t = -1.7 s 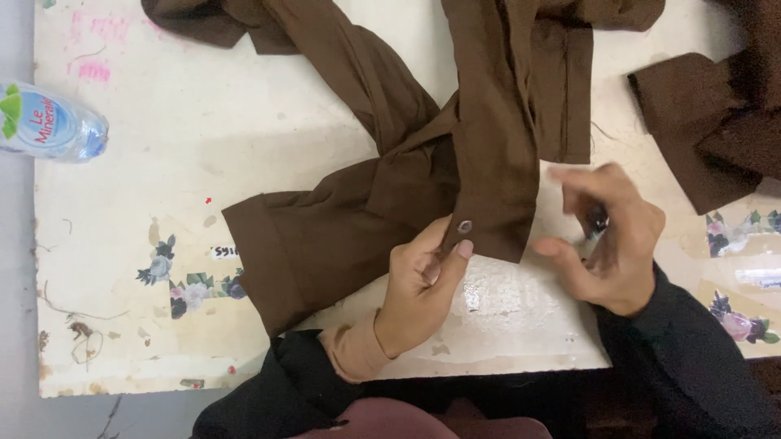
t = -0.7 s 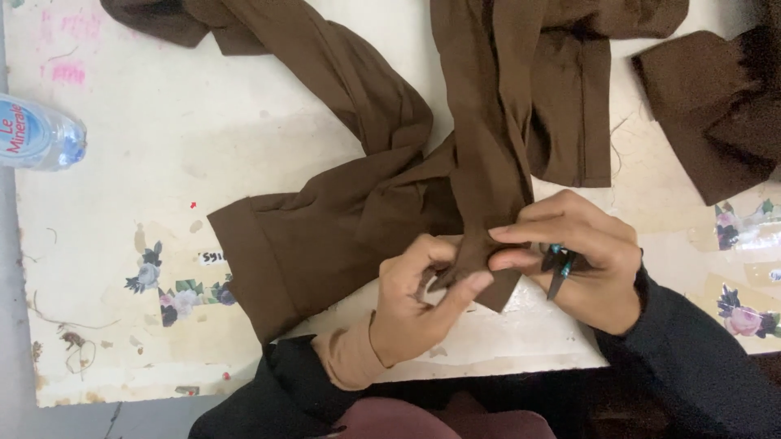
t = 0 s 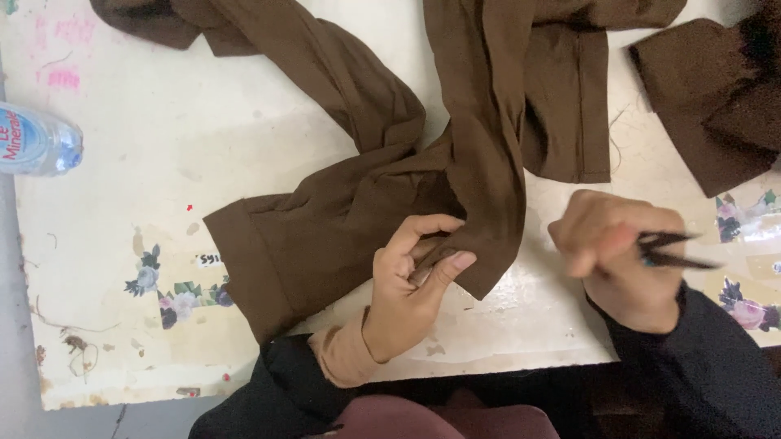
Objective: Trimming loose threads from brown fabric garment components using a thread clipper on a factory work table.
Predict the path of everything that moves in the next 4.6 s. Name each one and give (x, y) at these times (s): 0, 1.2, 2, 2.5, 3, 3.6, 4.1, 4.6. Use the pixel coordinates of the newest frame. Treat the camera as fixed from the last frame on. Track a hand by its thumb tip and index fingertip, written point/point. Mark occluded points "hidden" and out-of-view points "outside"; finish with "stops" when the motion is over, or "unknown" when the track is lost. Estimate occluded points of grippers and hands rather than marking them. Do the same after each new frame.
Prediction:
brown long-sleeved shirt: (470, 134) (476, 133) (488, 126) (472, 118) (462, 118) (447, 114) (460, 121) (473, 116)
black and teal thread clipper: (669, 251) (521, 253) (650, 199) (574, 233) (649, 228) (626, 241) (561, 297) (546, 261)
left hand: (471, 257)/(459, 234) (465, 259)/(454, 278) (482, 274)/(473, 275) (432, 253)/(448, 209) (449, 252)/(405, 296) (451, 268)/(444, 235) (472, 280)/(472, 259) (470, 272)/(468, 268)
right hand: (580, 235)/(568, 252) (507, 262)/(505, 231) (572, 179)/(582, 191) (521, 227)/(521, 197) (581, 194)/(577, 176) (563, 198)/(560, 196) (495, 268)/(501, 245) (527, 216)/(534, 225)

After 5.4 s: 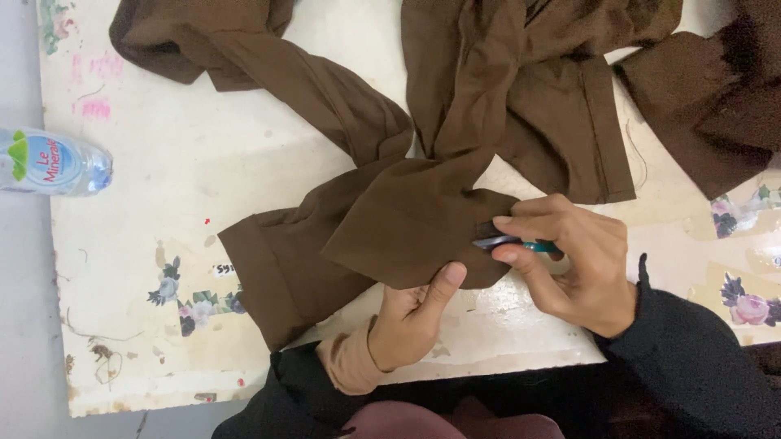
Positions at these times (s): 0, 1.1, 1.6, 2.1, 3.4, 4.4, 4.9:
brown long-sleeved shirt: (458, 122) (476, 128) (479, 121) (461, 103) (433, 57) (413, 13) (428, 3)
black and teal thread clipper: (515, 244) (594, 239) (620, 222) (569, 217) (544, 274) (538, 198) (538, 161)
left hand: (457, 272)/(460, 230) (437, 277)/(410, 237) (418, 243)/(389, 275) (451, 259)/(440, 244) (432, 254)/(440, 195) (415, 235)/(400, 237) (420, 238)/(404, 250)
right hand: (496, 251)/(507, 227) (528, 253)/(521, 248) (574, 212)/(564, 256) (531, 229)/(510, 162) (482, 291)/(494, 301) (526, 186)/(493, 171) (506, 154)/(500, 141)

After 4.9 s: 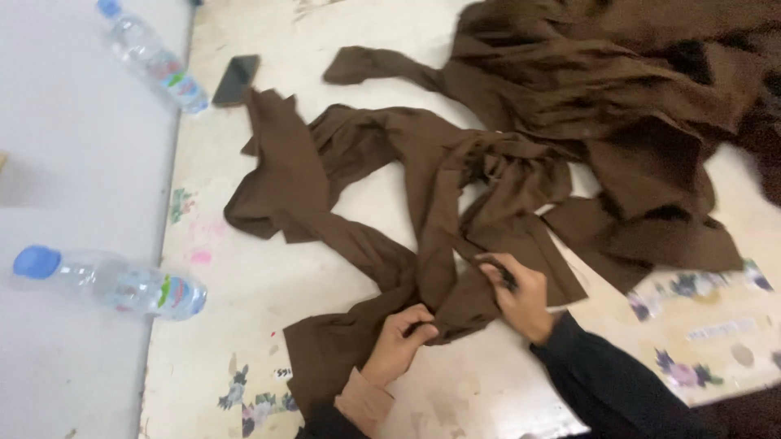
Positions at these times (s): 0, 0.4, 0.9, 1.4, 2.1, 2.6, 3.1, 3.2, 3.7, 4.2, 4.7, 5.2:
brown long-sleeved shirt: (433, 201) (445, 220) (442, 259) (446, 268) (467, 231) (469, 241) (428, 241) (432, 236) (442, 222) (435, 207) (427, 234) (434, 245)
black and teal thread clipper: (505, 277) (501, 283) (505, 276) (502, 270) (501, 273) (562, 255) (598, 253) (624, 236) (556, 238) (433, 319) (571, 295) (555, 260)
left hand: (440, 330)/(430, 340) (445, 332)/(437, 333) (452, 330)/(451, 324) (437, 313)/(440, 312) (503, 328)/(495, 323) (530, 349)/(529, 342) (417, 341)/(442, 344) (399, 295)/(422, 293) (395, 300)/(388, 235) (396, 231)/(386, 216) (350, 229)/(349, 232) (359, 346)/(390, 354)
right hand: (486, 274)/(482, 266) (483, 277)/(485, 267) (483, 267)/(487, 263) (480, 265)/(485, 266) (485, 273)/(481, 262) (527, 277)/(526, 280) (565, 281)/(547, 273) (582, 250)/(570, 252) (533, 240)/(514, 209) (437, 281)/(395, 279) (526, 285)/(491, 303) (500, 258)/(493, 265)

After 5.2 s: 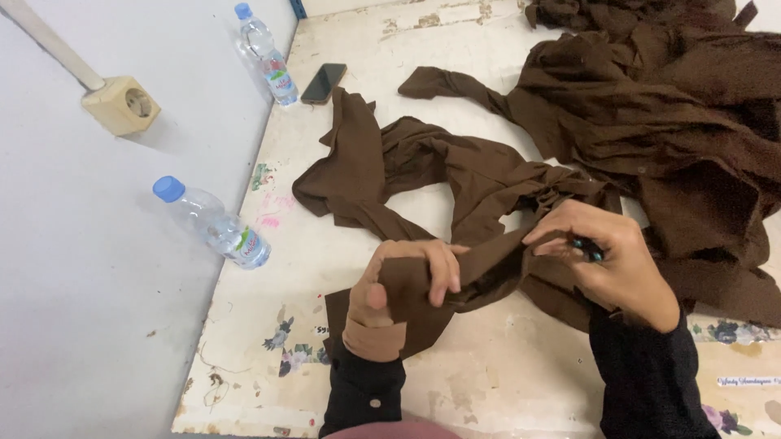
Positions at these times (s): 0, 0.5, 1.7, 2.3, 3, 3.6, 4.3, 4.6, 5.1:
brown long-sleeved shirt: (482, 213) (483, 209) (484, 206) (493, 202) (483, 211) (490, 222) (500, 203) (489, 205) (510, 199)
black and teal thread clipper: (586, 248) (543, 290) (563, 254) (554, 264) (614, 219) (567, 298) (606, 228) (584, 244) (615, 261)
left hand: (411, 272)/(433, 287) (481, 254)/(463, 259) (511, 267)/(491, 264) (478, 255)/(478, 271) (411, 300)/(386, 256) (431, 219)/(440, 237) (504, 237)/(508, 242) (460, 234)/(466, 237) (500, 251)/(511, 250)
right hand: (536, 242)/(529, 245) (498, 261)/(482, 269) (511, 242)/(509, 256) (500, 271)/(503, 274) (571, 203)/(566, 195) (515, 315)/(494, 229) (554, 201)/(557, 194) (535, 236)/(525, 223) (548, 256)/(546, 244)

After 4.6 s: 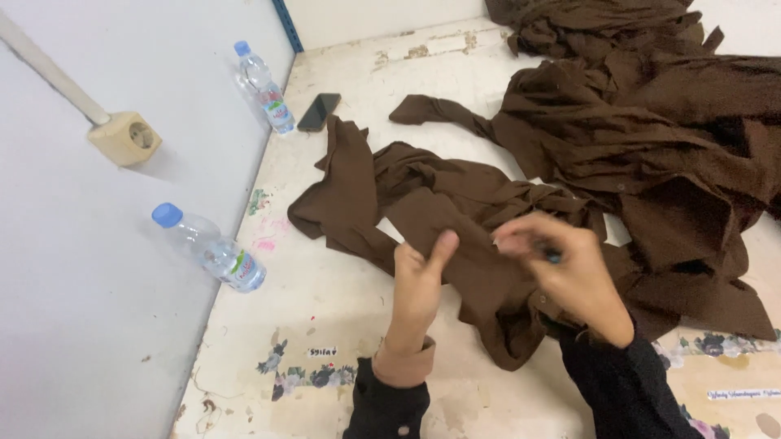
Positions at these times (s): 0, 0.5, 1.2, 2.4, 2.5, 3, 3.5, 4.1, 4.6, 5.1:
brown long-sleeved shirt: (464, 219) (477, 212) (480, 217) (481, 220) (482, 220) (480, 220) (478, 223) (478, 224) (474, 214) (480, 217)
black and teal thread clipper: (548, 252) (574, 267) (570, 241) (587, 291) (542, 252) (517, 272) (551, 269) (565, 230) (559, 251) (587, 249)
left hand: (438, 248)/(444, 250) (469, 261)/(481, 260) (463, 257)/(473, 254) (456, 255)/(427, 274) (459, 260)/(428, 278) (460, 267)/(433, 282) (491, 283)/(491, 263) (494, 308)/(480, 311) (481, 269)/(477, 254) (471, 263)/(437, 292)
right hand: (504, 247)/(494, 234) (515, 265)/(510, 253) (562, 225)/(542, 224) (558, 314)/(534, 281) (530, 293)/(520, 235) (504, 280)/(503, 264) (519, 265)/(505, 255) (517, 233)/(512, 206) (505, 254)/(507, 223) (537, 229)/(532, 211)

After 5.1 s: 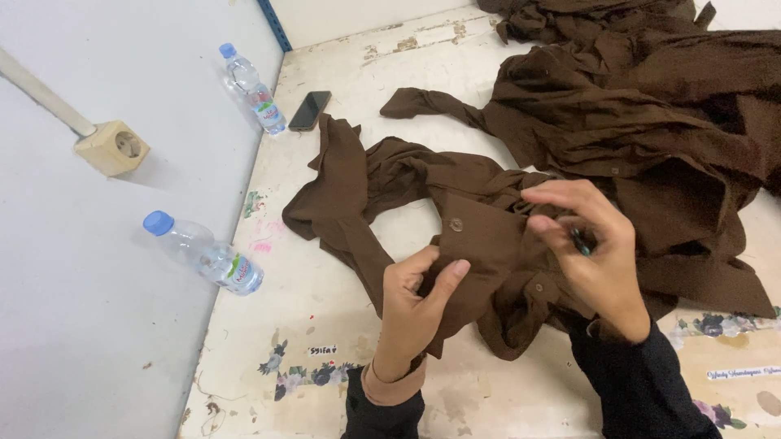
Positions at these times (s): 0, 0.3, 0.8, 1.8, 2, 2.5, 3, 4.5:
black and teal thread clipper: (581, 241) (564, 252) (552, 275) (540, 259) (544, 272) (587, 261) (518, 298) (576, 261)
left hand: (462, 261)/(428, 291) (471, 269)/(427, 295) (499, 273)/(505, 254) (478, 268)/(482, 250) (484, 274)/(492, 260) (489, 274)/(494, 264) (448, 259)/(460, 244) (489, 280)/(495, 282)
right hand: (529, 223)/(523, 204) (519, 233)/(514, 217) (513, 240)/(509, 253) (508, 256)/(507, 247) (501, 266)/(504, 243) (542, 256)/(532, 235) (486, 260)/(484, 258) (532, 249)/(536, 276)

